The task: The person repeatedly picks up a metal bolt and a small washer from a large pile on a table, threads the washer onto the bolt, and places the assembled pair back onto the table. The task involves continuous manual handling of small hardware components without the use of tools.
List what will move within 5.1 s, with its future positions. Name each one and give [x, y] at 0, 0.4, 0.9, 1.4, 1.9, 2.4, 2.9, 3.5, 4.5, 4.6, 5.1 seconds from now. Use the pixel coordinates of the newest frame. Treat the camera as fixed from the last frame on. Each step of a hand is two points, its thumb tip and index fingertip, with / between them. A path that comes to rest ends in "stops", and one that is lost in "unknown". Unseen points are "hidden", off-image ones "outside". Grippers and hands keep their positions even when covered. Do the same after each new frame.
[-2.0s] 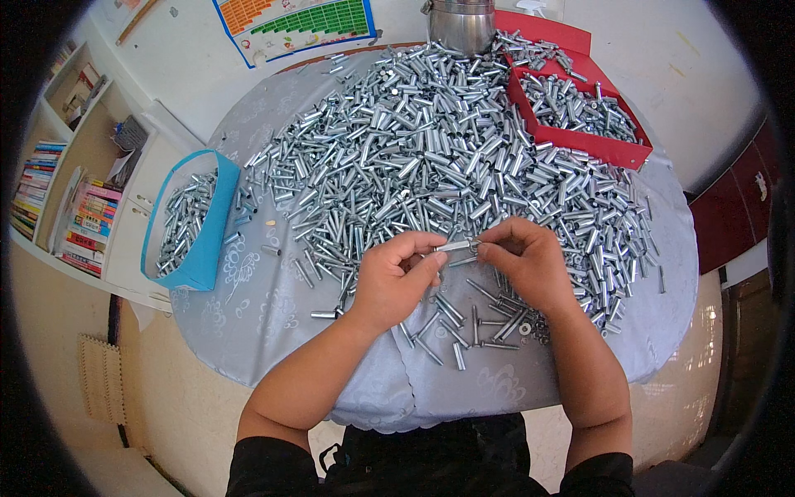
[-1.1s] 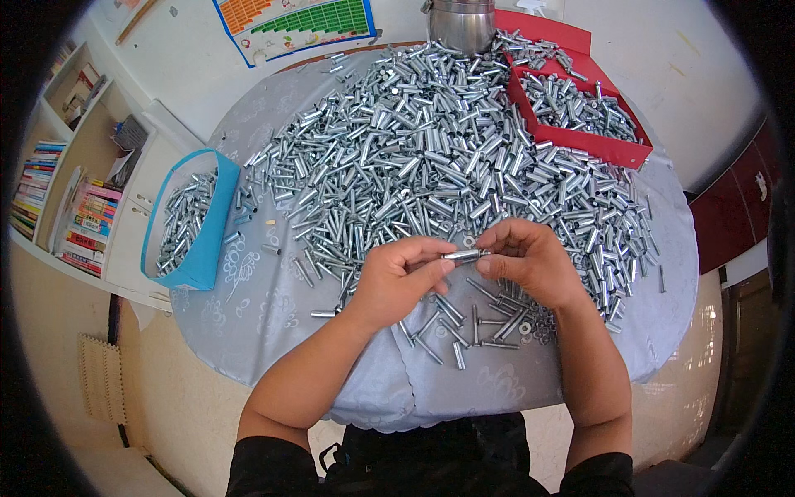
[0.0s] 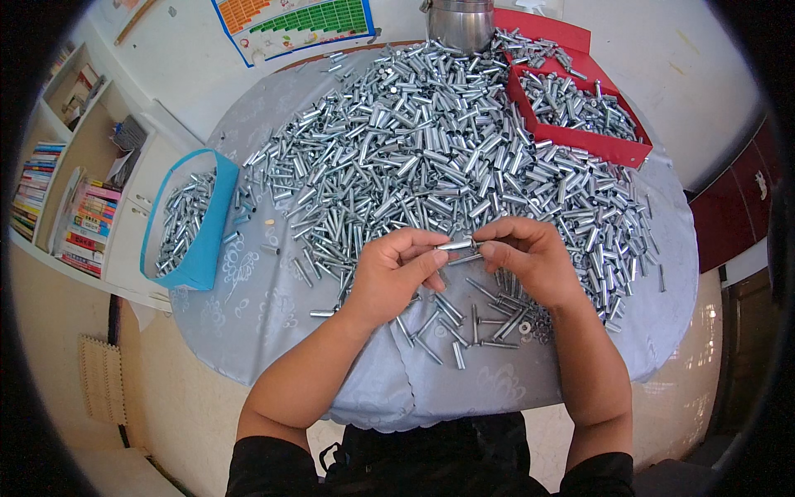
metal bolt with sleeve: [455, 245] [443, 232] [446, 234] [447, 234] [448, 235] [451, 239] [453, 240] [454, 244] stops
small metal nut: hidden hidden hidden hidden hidden [483, 228] [477, 236] [474, 241] stops
left hand: [441, 257]/[446, 242] [430, 244]/[435, 230] [432, 245]/[436, 232] [433, 245]/[437, 232] [435, 247]/[438, 234] [437, 249]/[440, 236] [437, 250]/[441, 237] [437, 256]/[443, 242] stops
right hand: [485, 251]/[477, 232] [516, 213]/[507, 203] [507, 245]/[498, 239] [505, 242]/[498, 233] [495, 253]/[491, 245] [493, 236]/[494, 227] [480, 246]/[481, 229] [481, 249]/[478, 240] [487, 246]/[484, 252] [485, 230]/[481, 241] [478, 250]/[481, 250]

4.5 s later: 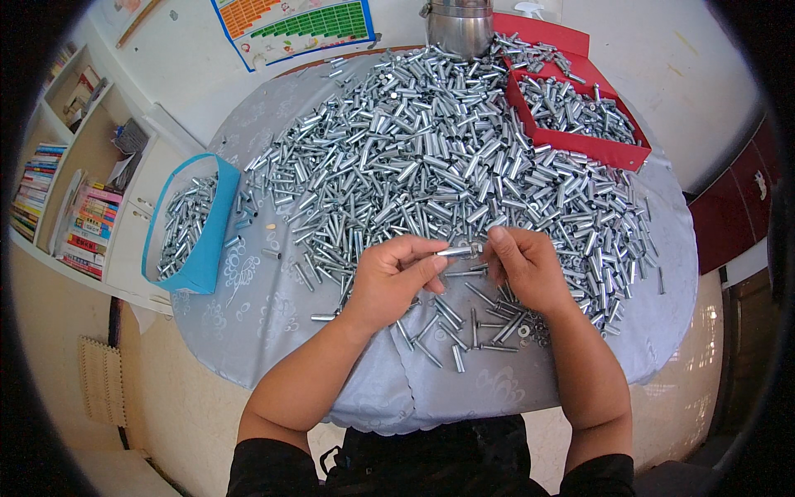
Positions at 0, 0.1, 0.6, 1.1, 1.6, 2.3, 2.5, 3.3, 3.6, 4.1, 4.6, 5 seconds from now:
left hand: [438, 263]/[445, 248] [439, 262]/[445, 246] [437, 261]/[442, 246] [439, 262]/[443, 245] [437, 262]/[441, 245] [438, 263]/[442, 246] [437, 262]/[442, 246] [424, 249]/[425, 226] [425, 248]/[428, 226] [392, 224]/[395, 213] [377, 239]/[392, 225] [385, 253]/[392, 241]
right hand: [486, 250]/[483, 257] [484, 234]/[480, 245] [477, 254]/[480, 255] [475, 254]/[476, 249] [476, 260]/[479, 261] [475, 258]/[476, 250] [474, 270]/[477, 259] [478, 277]/[476, 277] [569, 182]/[554, 165] [538, 202]/[521, 203] [529, 210]/[514, 214] [494, 244]/[488, 238]

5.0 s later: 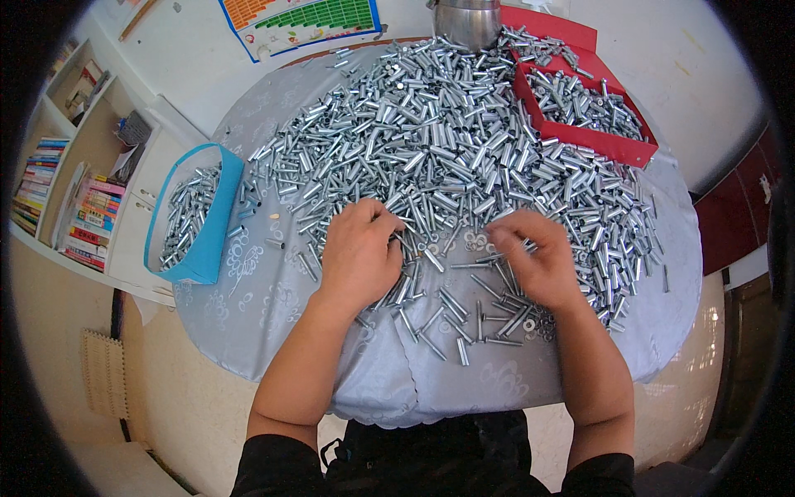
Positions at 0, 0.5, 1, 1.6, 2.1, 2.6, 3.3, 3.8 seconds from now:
thin metal bolt: hidden [407, 224] [448, 240] [447, 240] [450, 242] [451, 242] [452, 242] [438, 230]
metal sleeve tube: [434, 260] [438, 257] [490, 217] [498, 216] [505, 215] [478, 230] [461, 241] [441, 230]
left hand: [390, 243]/[397, 232] [396, 231]/[396, 223] [433, 252]/[440, 239] [431, 253]/[437, 239] [432, 255]/[439, 242] [434, 255]/[441, 242] [445, 262]/[452, 233] [435, 244]/[438, 228]
right hand: [500, 237]/[494, 230] [456, 290]/[445, 272] [503, 225]/[494, 206] [503, 228]/[491, 204] [513, 212]/[511, 198] [493, 230]/[494, 222] [480, 250]/[476, 237] [509, 216]/[503, 216]

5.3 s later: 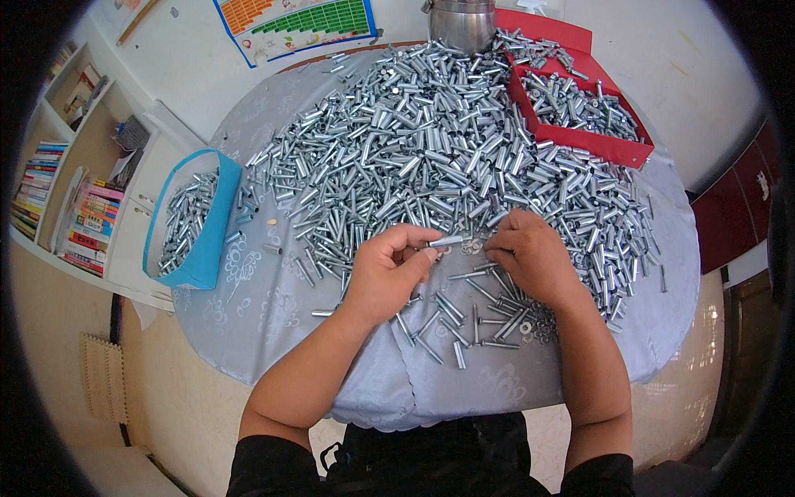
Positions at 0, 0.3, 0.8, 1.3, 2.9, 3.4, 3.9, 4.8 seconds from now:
right hand: [497, 255]/[495, 251] [498, 258]/[493, 253] [499, 264]/[496, 255] [484, 244]/[486, 239] [487, 241]/[480, 235] [501, 269]/[498, 258] [494, 255]/[493, 247] [484, 252]/[485, 244]

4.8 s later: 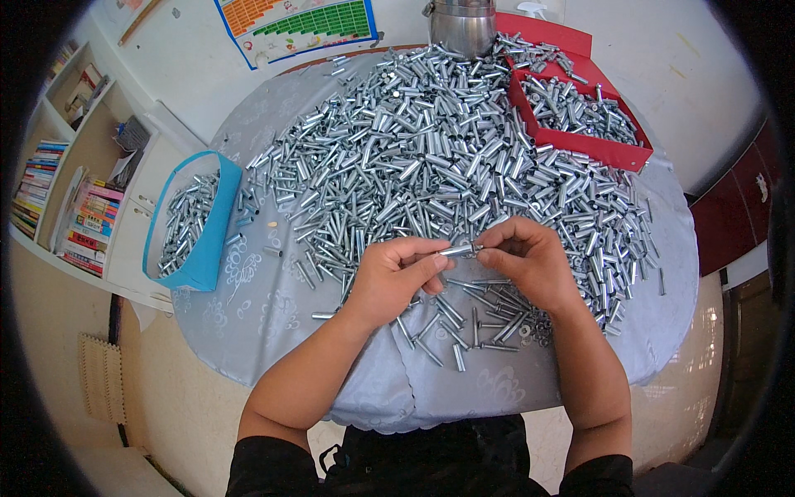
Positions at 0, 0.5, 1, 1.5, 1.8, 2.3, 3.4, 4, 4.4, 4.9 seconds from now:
right hand: [483, 255]/[485, 247] [483, 252]/[481, 246] [509, 254]/[511, 246] [507, 255]/[516, 253] [495, 238]/[494, 237] [486, 254]/[481, 237] [487, 257]/[480, 241] [484, 241]/[485, 249] [481, 252]/[481, 256] [482, 250]/[481, 252]

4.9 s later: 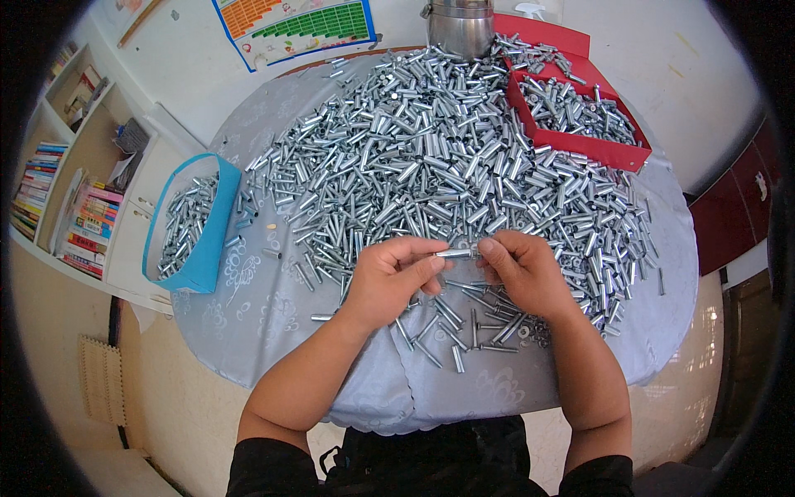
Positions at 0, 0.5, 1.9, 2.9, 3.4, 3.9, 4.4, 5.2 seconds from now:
right hand: [481, 252]/[480, 254] [479, 246]/[481, 260] [473, 262]/[473, 252] [474, 260]/[469, 260] [590, 183]/[549, 165] [528, 206]/[513, 214] [526, 208]/[514, 215] [504, 232]/[500, 218]

